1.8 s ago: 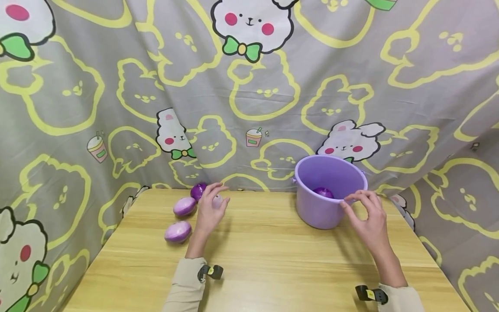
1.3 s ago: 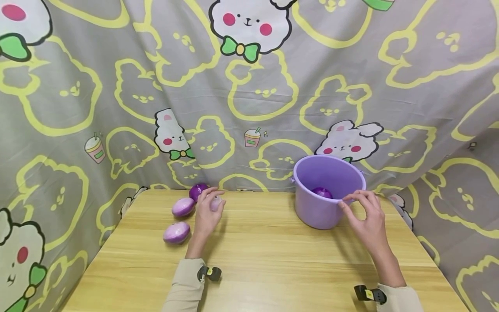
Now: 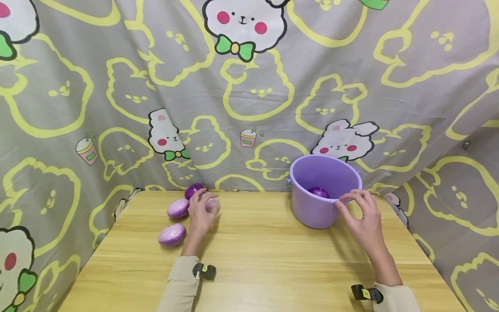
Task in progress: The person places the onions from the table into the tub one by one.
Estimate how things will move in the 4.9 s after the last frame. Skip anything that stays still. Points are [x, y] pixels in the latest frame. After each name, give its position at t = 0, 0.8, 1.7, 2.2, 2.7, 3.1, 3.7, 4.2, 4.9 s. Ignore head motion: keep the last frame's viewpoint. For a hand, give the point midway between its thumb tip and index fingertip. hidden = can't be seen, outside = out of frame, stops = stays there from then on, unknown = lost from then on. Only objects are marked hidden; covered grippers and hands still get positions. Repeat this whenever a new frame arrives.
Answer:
pale purple onion half: [210, 205] [212, 206] [212, 205] [212, 202] [211, 198] [211, 195] [211, 192] [212, 190] [215, 189]
left hand: [216, 204] [217, 207] [218, 206] [218, 203] [217, 201] [217, 199] [217, 196] [218, 194] [221, 194]

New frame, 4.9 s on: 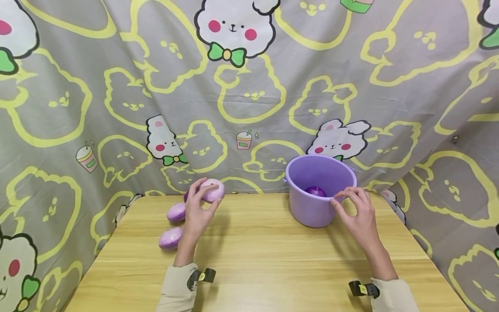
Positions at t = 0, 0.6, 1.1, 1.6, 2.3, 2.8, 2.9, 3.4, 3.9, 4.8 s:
pale purple onion half: [211, 191] [216, 191] [219, 192] [226, 192] [230, 192] [232, 190] [233, 190] [239, 187] [246, 184] [256, 181]
left hand: [218, 195] [222, 196] [225, 197] [232, 197] [236, 196] [237, 196] [238, 195] [244, 193] [252, 190] [264, 186]

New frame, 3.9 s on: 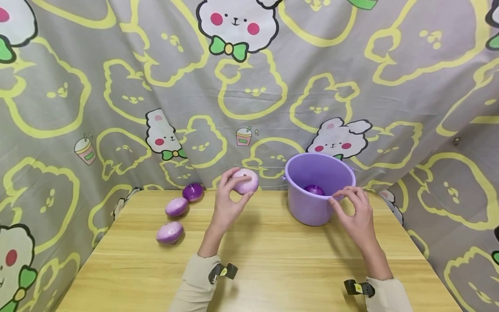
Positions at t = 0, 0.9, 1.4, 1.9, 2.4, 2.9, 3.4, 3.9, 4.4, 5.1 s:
pale purple onion half: [245, 181] [255, 178] [262, 178] [270, 178] [277, 176] [283, 177] [292, 175] [300, 175] [305, 176] [309, 186]
left hand: [251, 187] [264, 183] [270, 184] [278, 184] [285, 182] [292, 183] [301, 181] [308, 181] [314, 182] [316, 186]

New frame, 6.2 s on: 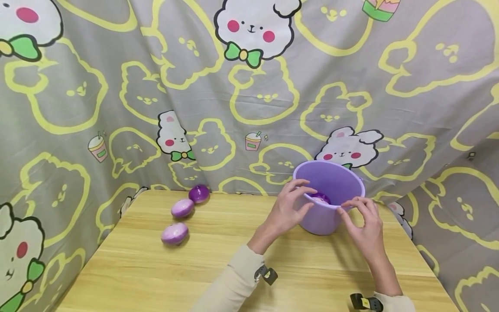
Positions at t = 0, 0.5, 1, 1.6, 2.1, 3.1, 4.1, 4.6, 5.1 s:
left hand: [316, 200] [310, 204] [303, 210] [292, 214] [282, 216] [263, 218] [238, 211] [222, 207] [209, 204]

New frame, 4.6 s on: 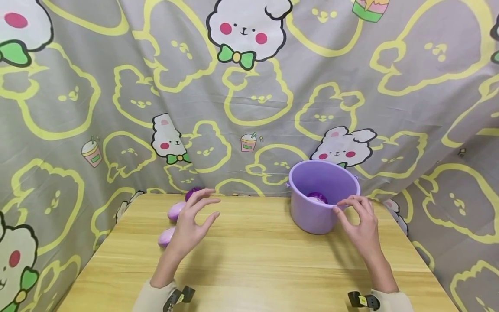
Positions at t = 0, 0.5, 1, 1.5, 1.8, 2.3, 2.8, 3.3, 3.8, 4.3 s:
left hand: [218, 209] [205, 207] [195, 206] [185, 209] [182, 209] [178, 213] [176, 216] [176, 222] [179, 231] [180, 233]

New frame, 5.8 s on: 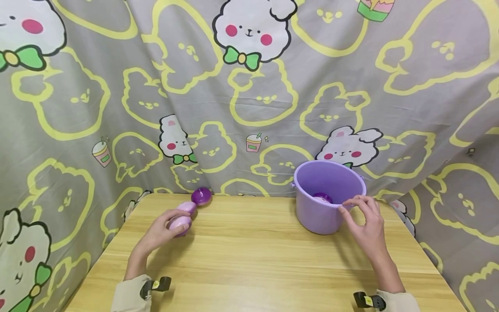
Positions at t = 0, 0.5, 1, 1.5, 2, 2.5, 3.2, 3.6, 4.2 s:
pale purple onion half: [179, 225] [178, 218] [179, 214] [179, 211] [183, 211] [190, 209] [197, 209] [200, 208] [205, 208]
left hand: [187, 222] [185, 215] [185, 210] [185, 208] [188, 207] [196, 208] [203, 208] [207, 209] [212, 206]

